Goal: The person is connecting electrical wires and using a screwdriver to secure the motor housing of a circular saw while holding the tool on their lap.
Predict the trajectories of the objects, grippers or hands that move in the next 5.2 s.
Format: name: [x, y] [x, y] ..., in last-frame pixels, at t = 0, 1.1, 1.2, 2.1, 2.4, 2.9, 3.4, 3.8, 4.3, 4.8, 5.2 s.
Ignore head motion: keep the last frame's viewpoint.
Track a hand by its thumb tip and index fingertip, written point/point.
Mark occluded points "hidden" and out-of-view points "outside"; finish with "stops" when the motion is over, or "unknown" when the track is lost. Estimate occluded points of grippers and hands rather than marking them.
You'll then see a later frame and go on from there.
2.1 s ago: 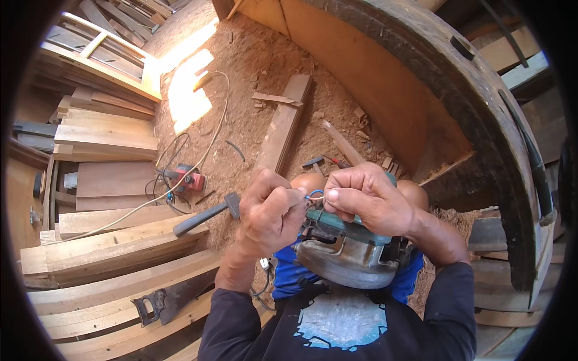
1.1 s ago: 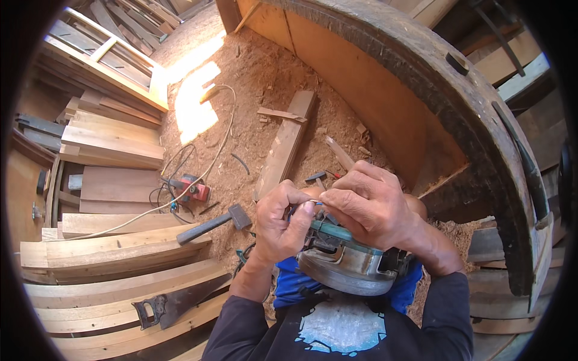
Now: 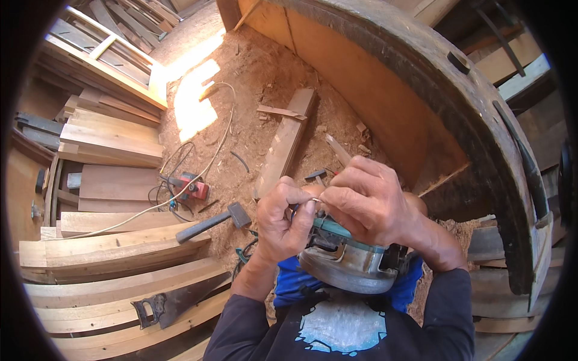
short grey cord with blue and brown leads: hidden [307, 209] [303, 205] [310, 208] [310, 199] [319, 201] [315, 200] [304, 195] [298, 197] [307, 203] [312, 213]
blue wire with bare copper end: [316, 200] [321, 217] [321, 217] [334, 212] [336, 206] [327, 210] [332, 209] [326, 214] [326, 220] [304, 234] [304, 234]
black trigger switch: hidden [337, 204] [337, 204] [337, 204] [337, 204] [337, 204] [337, 204] [337, 204] [337, 204] [337, 204] [349, 209]
left hand: [310, 202]/[310, 200] [303, 212]/[306, 214] [300, 208]/[303, 210] [287, 219]/[307, 187] [288, 210]/[305, 181] [297, 200]/[302, 183] [320, 206]/[315, 193] [304, 200]/[304, 184] [293, 200]/[287, 184] [302, 208]/[288, 193] [307, 219]/[293, 204]
right hand: [331, 208]/[332, 199] [363, 229]/[366, 225] [363, 231]/[365, 226] [364, 217]/[363, 212] [364, 215]/[362, 209] [365, 215]/[364, 211] [367, 217]/[366, 214] [368, 221]/[367, 218] [371, 232]/[368, 228] [374, 223]/[371, 212] [353, 231]/[340, 196]

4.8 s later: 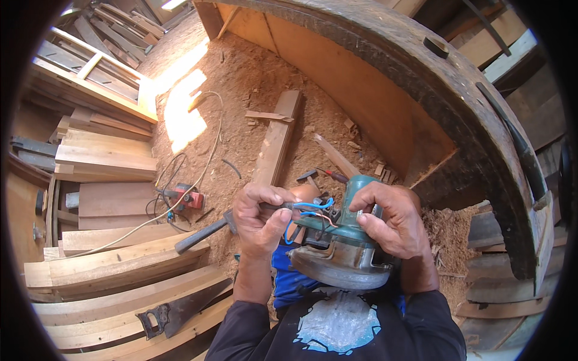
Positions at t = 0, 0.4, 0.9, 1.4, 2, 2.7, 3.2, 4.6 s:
short grey cord with blue and brown leads: [291, 206] [296, 215] [293, 205] [292, 207] [296, 198] [297, 224] [286, 224] [292, 248]
blue wire with bare copper end: [305, 214] [305, 214] [305, 214] [305, 214] [305, 214] [305, 214] [305, 214] [315, 221]
black trigger switch: [331, 215] [330, 209] [332, 208] [333, 207] [335, 209] [330, 202] [338, 200] [305, 193]
left hand: [286, 210]/[272, 197] [290, 222]/[276, 208] [286, 209]/[277, 196] [286, 211]/[277, 200] [295, 205]/[283, 195] [311, 211]/[289, 186] [310, 213]/[286, 162] [308, 202]/[316, 176]
right hand: [361, 221]/[357, 210] [340, 230]/[325, 196] [339, 225]/[328, 193] [341, 224]/[332, 198] [341, 222]/[334, 198] [337, 232]/[333, 196] [338, 230]/[340, 192] [338, 224]/[339, 218]

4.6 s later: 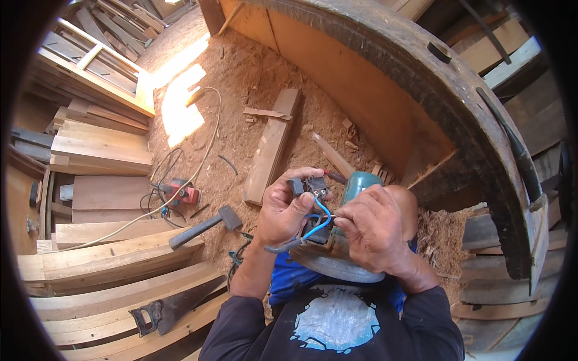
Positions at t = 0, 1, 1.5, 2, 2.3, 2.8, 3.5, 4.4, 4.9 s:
short grey cord with blue and brown leads: [294, 244] [269, 230] [268, 234] [262, 243] [263, 243] [281, 190] [261, 244] [266, 249] [260, 240]
blue wire with bare copper end: [316, 217] [316, 223] [315, 207] [322, 183] [321, 180] [317, 189] [292, 207] [298, 182] [283, 201]
black trigger switch: [310, 187] [308, 179] [299, 185] [296, 195] [296, 193] hidden hidden hidden [296, 182]
left hand: [311, 197]/[318, 172] [291, 176]/[302, 163] [292, 182]/[298, 170] [315, 191]/[322, 188] [314, 191]/[318, 189] [311, 188]/[310, 184] [294, 186]/[303, 189] [293, 183]/[294, 182] [274, 173]/[281, 172]
right hand: [339, 220]/[341, 214] [346, 236]/[347, 229] [350, 193]/[356, 190] [334, 179]/[338, 184] [328, 177]/[336, 169] [321, 187]/[329, 202] [324, 188]/[313, 174] [308, 187]/[307, 194] [299, 187]/[285, 155]

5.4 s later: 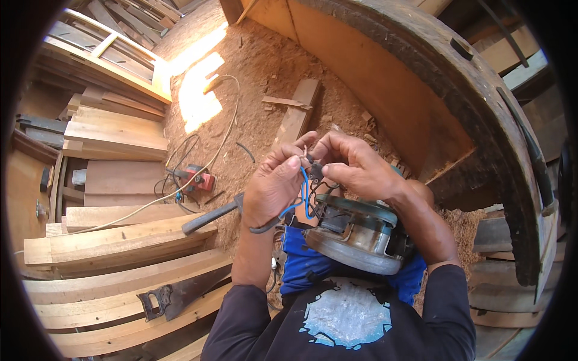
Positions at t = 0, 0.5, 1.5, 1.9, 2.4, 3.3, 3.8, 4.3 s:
short grey cord with blue and brown leads: [273, 223] [284, 223] [273, 204] [266, 174] [277, 156] [277, 163] [275, 166] [273, 173]
blue wire with bare copper end: [306, 186] [312, 189] [310, 182] [317, 193] [320, 217] [320, 238] [321, 238] [322, 234]
black trigger switch: [313, 169] [324, 175] [308, 177] stops
left hand: [295, 160]/[304, 163] [317, 153]/[326, 151] [286, 208]/[286, 189] [273, 173]/[280, 162] [275, 163]/[288, 154] [274, 168]/[284, 159] [272, 172]/[281, 162] [270, 177]/[272, 167]
right hand: [322, 173]/[309, 161] [320, 160]/[311, 146] [325, 156]/[327, 154] [344, 184]/[341, 180] [351, 227]/[342, 219] [355, 269]/[341, 252] [352, 264]/[340, 251] [349, 259]/[341, 248]

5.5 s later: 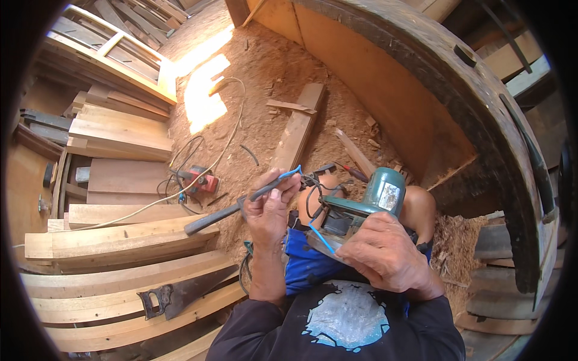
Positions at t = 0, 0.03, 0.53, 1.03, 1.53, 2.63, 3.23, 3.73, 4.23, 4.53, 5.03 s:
short grey cord with blue and brown leads: [274, 184] [273, 185] [265, 196] [270, 190] [300, 219] [303, 186] [303, 186] [303, 186] hidden hidden hidden
blue wire with bare copper end: [322, 239] [322, 239] [323, 238] [324, 238] [327, 241] [344, 218] [335, 199] [343, 207] [336, 194] stops
left hand: [273, 192]/[273, 170] [273, 192]/[273, 171] [267, 195]/[263, 193] [259, 196]/[259, 192] [292, 230]/[297, 217] [338, 217]/[340, 213] [324, 200]/[331, 201] [334, 205]/[339, 204] [330, 191]/[331, 187] [328, 190]/[334, 194] [336, 206]/[331, 209]
right hand: [351, 265]/[342, 255] [351, 265]/[342, 255] [349, 262]/[343, 253] [349, 262]/[345, 254] [362, 265]/[349, 254] [353, 217]/[358, 216] [354, 204]/[351, 187] [350, 212]/[360, 213] [358, 193]/[358, 177] [352, 211]/[342, 191] [343, 202]/[352, 202]

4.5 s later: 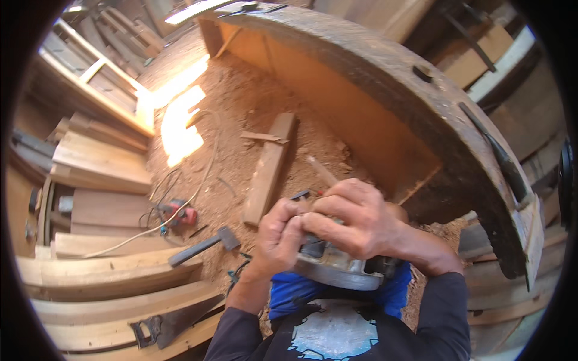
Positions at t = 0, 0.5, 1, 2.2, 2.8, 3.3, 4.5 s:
blue wire with bare copper end: [308, 218] [308, 218] [308, 218] [301, 236] [304, 232] [315, 229] [322, 212]
black trigger switch: [299, 211] [299, 211] [299, 211] [300, 213] [299, 209] [312, 210] [305, 205]
left hand: [298, 215]/[304, 218] [307, 229]/[303, 232] [302, 220]/[301, 219] [291, 212]/[295, 217] [288, 216]/[285, 211] [302, 219]/[300, 215] [310, 221]/[307, 200]
right hand: [321, 231]/[309, 215] [311, 224]/[320, 224] [328, 213]/[326, 200] [339, 238]/[338, 233] [336, 226]/[335, 222] [339, 211]/[335, 211] [339, 217]/[335, 208]

